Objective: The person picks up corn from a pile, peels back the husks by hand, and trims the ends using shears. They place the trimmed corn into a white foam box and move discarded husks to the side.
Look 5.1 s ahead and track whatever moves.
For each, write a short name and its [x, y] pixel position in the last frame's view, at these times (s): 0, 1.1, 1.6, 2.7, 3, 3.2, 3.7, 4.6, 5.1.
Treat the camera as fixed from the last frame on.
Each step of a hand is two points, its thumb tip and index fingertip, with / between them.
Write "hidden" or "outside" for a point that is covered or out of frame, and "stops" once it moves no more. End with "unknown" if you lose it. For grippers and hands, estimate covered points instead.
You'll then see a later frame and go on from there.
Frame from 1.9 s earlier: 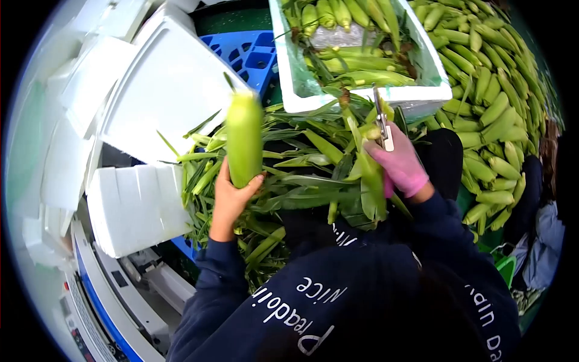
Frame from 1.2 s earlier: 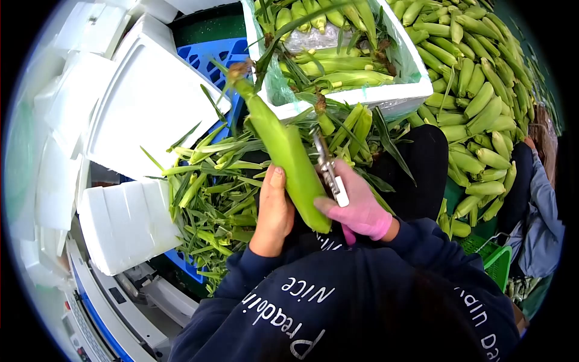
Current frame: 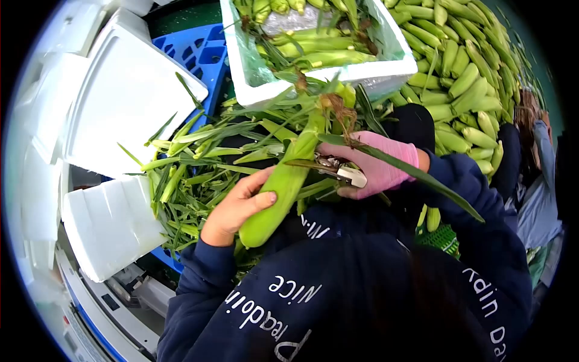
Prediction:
pruning shears with pink handles: [337, 169] [383, 127] [405, 138] [443, 107] [516, 108] [525, 99] [459, 124] [455, 151] [429, 117]
ear of corn in green husk: [279, 192] [307, 164] [358, 163] [396, 129] [478, 90] hidden hidden hidden hidden
ear of corn with blemished husk: outside outside outside outside outside outside outside outside [367, 66]
bunch of loose corn husks: [271, 131] [271, 131] [271, 131] [271, 131] [271, 131] [329, 111] [188, 145] [174, 166] [174, 166]
left hand: [274, 194]/[287, 170] [315, 188]/[313, 142] [353, 182]/[357, 136] [378, 85]/[380, 104] [399, 102]/[398, 98] [364, 123]/[370, 110] [208, 153]/[203, 133] outside [351, 99]/[349, 89]
right hand: [343, 193]/[322, 153] [368, 156]/[356, 143] [392, 162]/[380, 151] [434, 117]/[417, 102] [506, 109]/[497, 98] [525, 99]/[518, 88] [450, 125]/[445, 114] [444, 156]/[436, 142] [421, 142]/[414, 97]

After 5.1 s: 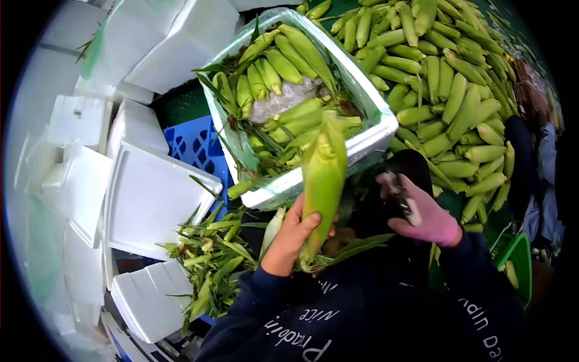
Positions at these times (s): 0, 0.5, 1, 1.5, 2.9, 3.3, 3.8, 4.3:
pruning shears with pink handles: [401, 196] [334, 228] [323, 227] [306, 248] [327, 258] [345, 242] [352, 217] [360, 213]
ear of corn with blemished husk: [322, 181] [289, 245] [226, 257] [263, 268] [289, 277] [307, 270] [315, 250] [312, 238]
left hand: [316, 214]/[322, 190] [298, 267]/[276, 235] [214, 255]/[227, 235] [271, 274]/[251, 252] [305, 282]/[270, 235] [330, 270]/[277, 236] [332, 253]/[296, 220] [294, 240]/[292, 246]
right hand: [394, 226]/[384, 179] [343, 249]/[341, 226] [305, 254]/[303, 233] [310, 275]/[297, 254] [332, 280]/[324, 262] [327, 268]/[327, 255] [338, 245]/[334, 230] [339, 236]/[334, 221]

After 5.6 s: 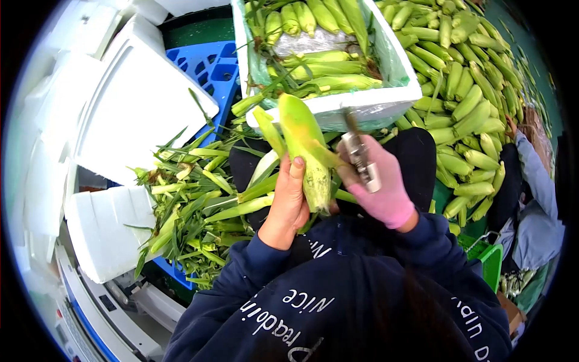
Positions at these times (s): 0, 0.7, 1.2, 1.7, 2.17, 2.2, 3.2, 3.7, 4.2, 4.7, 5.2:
pruning shears with pink handles: [359, 158] [279, 147] [283, 180] [421, 105] [314, 163] [308, 162] [463, 151] [497, 141] [422, 165] [411, 135] [382, 140]
ear of corn with blemished husk: [305, 149] [177, 200] [210, 170] [246, 172] [244, 165] [247, 164] [440, 170] hidden hidden hidden hidden
ear of corn in green husk: [344, 83] [344, 83] [344, 83] [344, 83] [344, 83] [344, 83] [344, 83] [344, 83] [358, 84] [323, 49] [327, 138]
left hand: [297, 156]/[311, 147] [171, 209]/[181, 179] [218, 190]/[211, 166] [220, 171]/[255, 161] [222, 164]/[254, 147] [224, 164]/[257, 147] [428, 204]/[437, 156] [354, 66]/[348, 57] [360, 91]/[351, 74] [339, 34]/[328, 31] [347, 168]/[326, 130]
right hand: [343, 171]/[348, 146] [261, 162]/[260, 141] [262, 206]/[266, 179] [415, 132]/[393, 91] [296, 187]/[299, 171] [292, 187]/[296, 170] [463, 158]/[450, 148] [505, 142]/[496, 132] [421, 167]/[411, 159] [400, 158]/[399, 130] [389, 161]/[385, 129]

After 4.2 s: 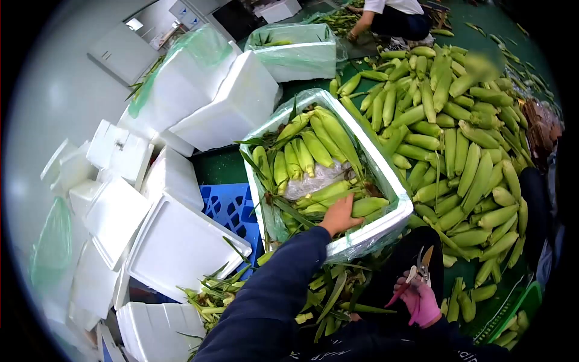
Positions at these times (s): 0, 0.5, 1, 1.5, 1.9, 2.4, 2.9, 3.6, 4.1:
pruning shears with pink handles: [419, 274] [390, 268] [358, 285] [323, 308] [321, 324] [343, 319] [328, 306] [355, 315] [336, 320]
ear of corn in green husk: [362, 207] [307, 217] [327, 281] [286, 315] [274, 318] [244, 309] [284, 299] [308, 312] [306, 335]
left hand: [361, 219]/[351, 204] [303, 224]/[304, 206] [336, 308]/[319, 282] [248, 319]/[290, 290] [226, 311]/[250, 293] [203, 308]/[210, 300] [223, 298]/[209, 290] [297, 301]/[308, 296] [307, 333]/[318, 329]
right hand: [417, 278]/[409, 271] [379, 291]/[381, 265] [366, 299]/[361, 277] [331, 321]/[311, 318] [322, 341]/[313, 320] [340, 339]/[337, 322] [320, 329]/[317, 316] [352, 330]/[354, 303] [339, 337]/[340, 328]

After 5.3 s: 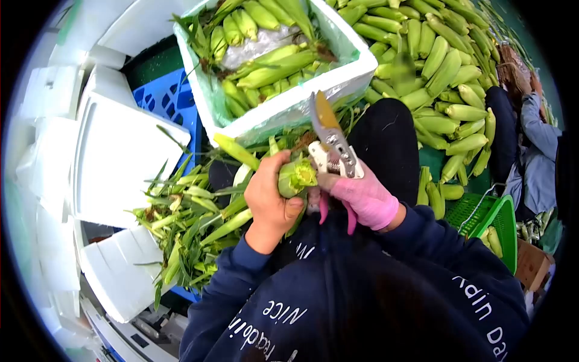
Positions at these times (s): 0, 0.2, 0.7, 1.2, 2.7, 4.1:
pruning shears with pink handles: [334, 149] [350, 147] [370, 140] [345, 149] [406, 112] [377, 175]
ear of corn in green husk: [295, 177] [317, 175] [341, 156] [327, 150] [359, 146] hidden
left hand: [308, 198]/[284, 154] [325, 190]/[305, 154] [342, 165]/[347, 135] [328, 163]/[322, 164] [328, 161]/[334, 149] [286, 77]/[285, 58]
right hand: [320, 177]/[312, 171] [341, 173]/[332, 173] [362, 158]/[356, 167] [337, 160]/[341, 143] [401, 121]/[384, 111] [378, 200]/[362, 177]

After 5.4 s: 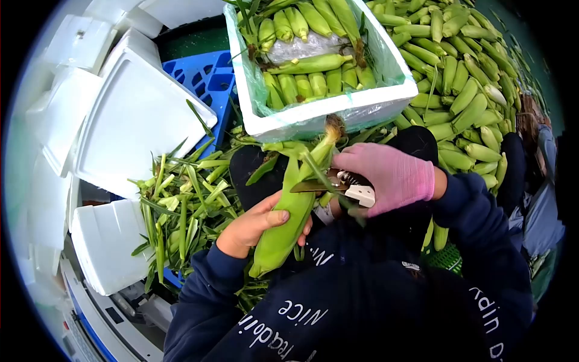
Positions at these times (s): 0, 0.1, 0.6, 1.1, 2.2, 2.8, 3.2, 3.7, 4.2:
pruning shears with pink handles: [346, 187] [341, 192] [331, 207] [319, 200] [302, 256] [260, 190] [338, 193] [365, 162] [442, 146]
ear of corn in green husk: [285, 217] [280, 222] [269, 244] [223, 154] [210, 210] [216, 252] [289, 191] [230, 188] [419, 165]
left hand: [286, 213]/[311, 195] [280, 214]/[311, 200] [271, 223]/[309, 238] [184, 150]/[198, 141] [189, 183]/[219, 167] [194, 241]/[230, 229] [266, 186]/[273, 157] [213, 172]/[226, 162] [404, 179]/[401, 144]
right hand: [348, 210]/[341, 176] [343, 211]/[343, 186] [335, 235]/[314, 204] [315, 227]/[313, 200] [309, 283]/[290, 263] [269, 197]/[266, 181] [348, 218]/[329, 209] [361, 176]/[354, 178] [434, 170]/[421, 156]

